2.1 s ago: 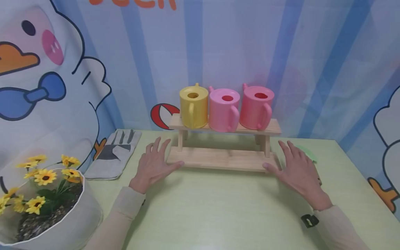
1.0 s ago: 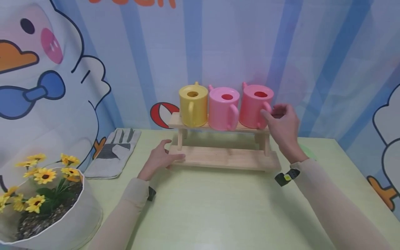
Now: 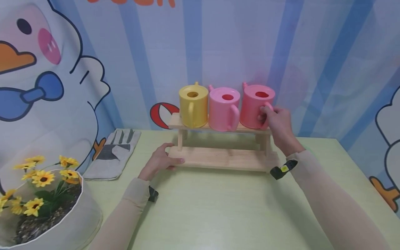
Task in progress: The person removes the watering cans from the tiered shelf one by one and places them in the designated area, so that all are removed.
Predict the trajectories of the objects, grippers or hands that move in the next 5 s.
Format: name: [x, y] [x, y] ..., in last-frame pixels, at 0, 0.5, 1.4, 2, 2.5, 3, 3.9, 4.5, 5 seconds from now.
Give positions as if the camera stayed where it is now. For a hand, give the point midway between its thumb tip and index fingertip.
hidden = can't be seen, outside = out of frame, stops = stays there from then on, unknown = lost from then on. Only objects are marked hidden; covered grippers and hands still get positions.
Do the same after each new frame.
coral pink watering can: [257, 107] [258, 108] [263, 110] [267, 118] [271, 133] [275, 149] [281, 177] [280, 184] [279, 186]
right hand: [255, 111] [261, 113] [267, 118] [271, 128] [276, 144] [281, 161] [283, 185] [285, 194] [285, 197]

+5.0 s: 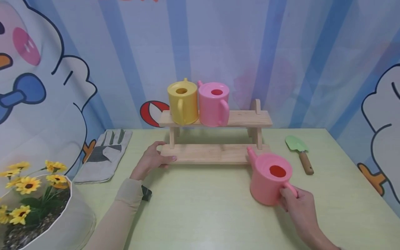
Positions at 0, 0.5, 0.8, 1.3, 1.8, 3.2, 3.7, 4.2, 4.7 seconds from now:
right hand: [277, 189] [276, 190] [275, 192] [274, 187] [282, 181] [243, 123] [224, 107] [221, 107] [219, 111]

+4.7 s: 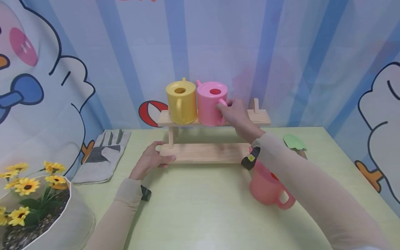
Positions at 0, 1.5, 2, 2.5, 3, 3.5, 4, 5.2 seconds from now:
light pink watering can: [212, 103] [218, 103] [221, 105] [224, 109] [227, 116] [229, 126] [231, 137] [229, 165]
right hand: [218, 110] [223, 108] [226, 111] [230, 118] [234, 126] [238, 138] [239, 149] [236, 176]

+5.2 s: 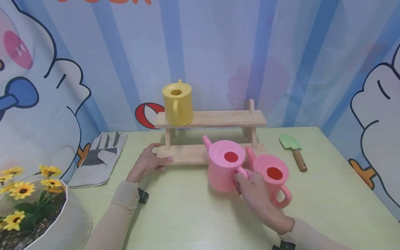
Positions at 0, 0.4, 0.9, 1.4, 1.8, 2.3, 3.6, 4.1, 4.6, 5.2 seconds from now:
light pink watering can: [226, 165] [226, 172] [227, 177] [227, 179] [227, 180] [229, 181] [226, 185] stops
right hand: [232, 176] [232, 182] [232, 186] [233, 189] [232, 191] [233, 192] [239, 180] [230, 157] [210, 137] [186, 114]

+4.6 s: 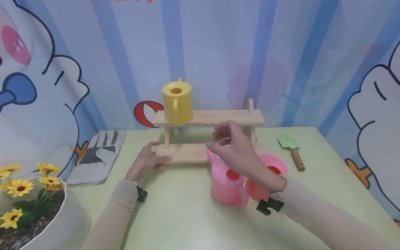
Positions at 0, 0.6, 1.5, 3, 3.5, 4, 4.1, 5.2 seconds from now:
yellow watering can: [178, 102] [178, 102] [178, 100] [180, 101] [180, 101] [182, 105] [182, 107] [185, 125]
right hand: [210, 136] [186, 113] [171, 114] [174, 110] [176, 112] [179, 117] [180, 118] [186, 140]

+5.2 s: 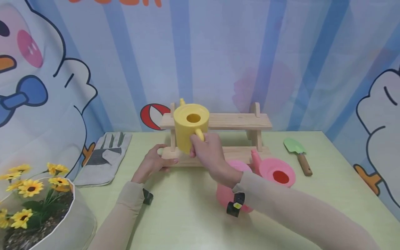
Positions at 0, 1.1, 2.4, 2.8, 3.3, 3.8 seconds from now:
yellow watering can: [191, 128] [189, 156] [188, 177] stops
right hand: [193, 143] [192, 171] [191, 191] stops

